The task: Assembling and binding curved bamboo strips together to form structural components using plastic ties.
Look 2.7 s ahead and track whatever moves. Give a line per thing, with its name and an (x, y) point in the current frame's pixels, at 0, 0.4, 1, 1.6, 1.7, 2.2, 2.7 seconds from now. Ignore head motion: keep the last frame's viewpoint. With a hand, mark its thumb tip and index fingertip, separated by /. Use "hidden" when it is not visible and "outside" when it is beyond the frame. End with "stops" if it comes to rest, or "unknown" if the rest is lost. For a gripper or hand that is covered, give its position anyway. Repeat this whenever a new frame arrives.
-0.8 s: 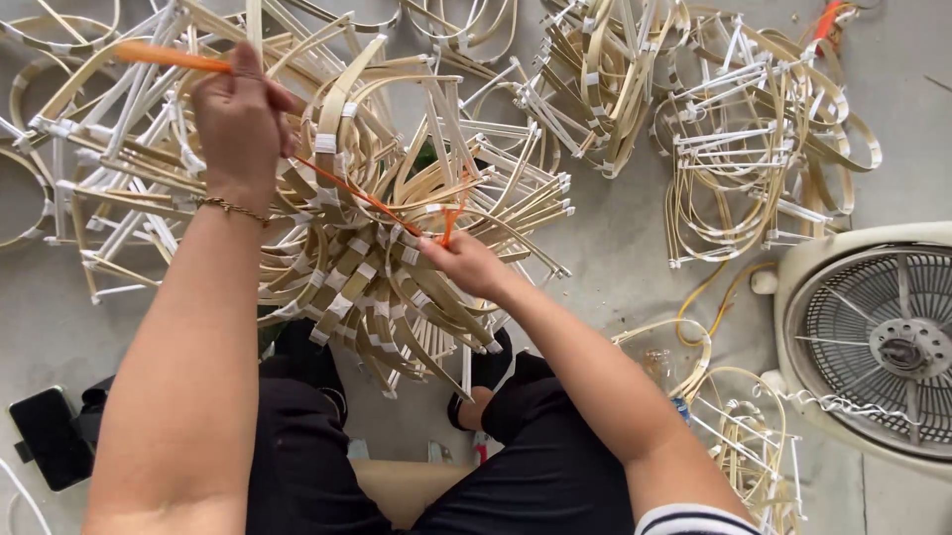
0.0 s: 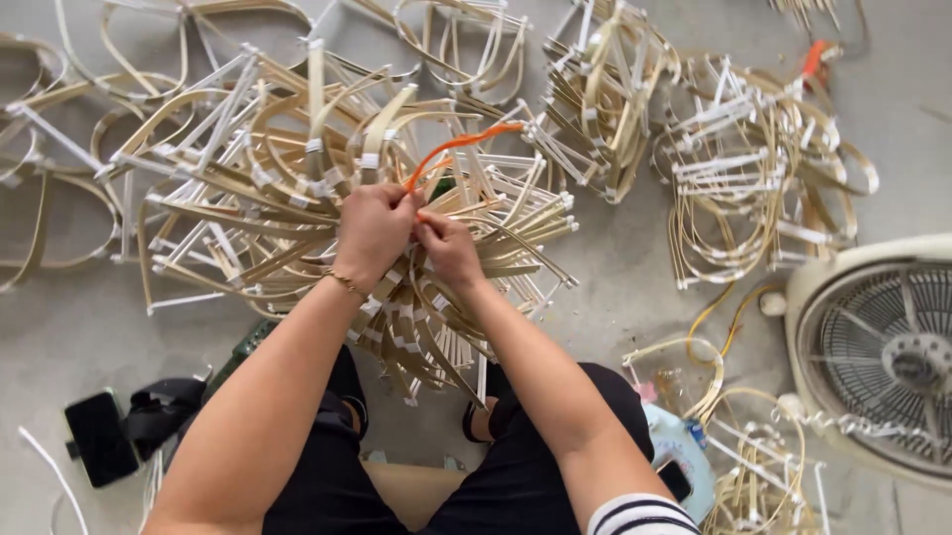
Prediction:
orange plastic tie: (431, 158) (458, 152) (463, 253) (445, 252) (448, 253) (445, 257) (431, 220)
large bundle of curved bamboo frames: (361, 217) (349, 219) (352, 212) (369, 219) (366, 215) (366, 212) (355, 199)
left hand: (419, 186)/(419, 198) (437, 197)/(459, 160) (420, 226)/(433, 224) (440, 211)/(437, 229) (445, 200)/(437, 227) (434, 214)/(437, 218) (387, 178)/(390, 169)
right hand: (414, 224)/(408, 218) (415, 227)/(419, 211) (437, 234)/(429, 223) (451, 215)/(459, 213) (449, 217)/(461, 218) (446, 221)/(453, 216) (453, 238)/(466, 229)

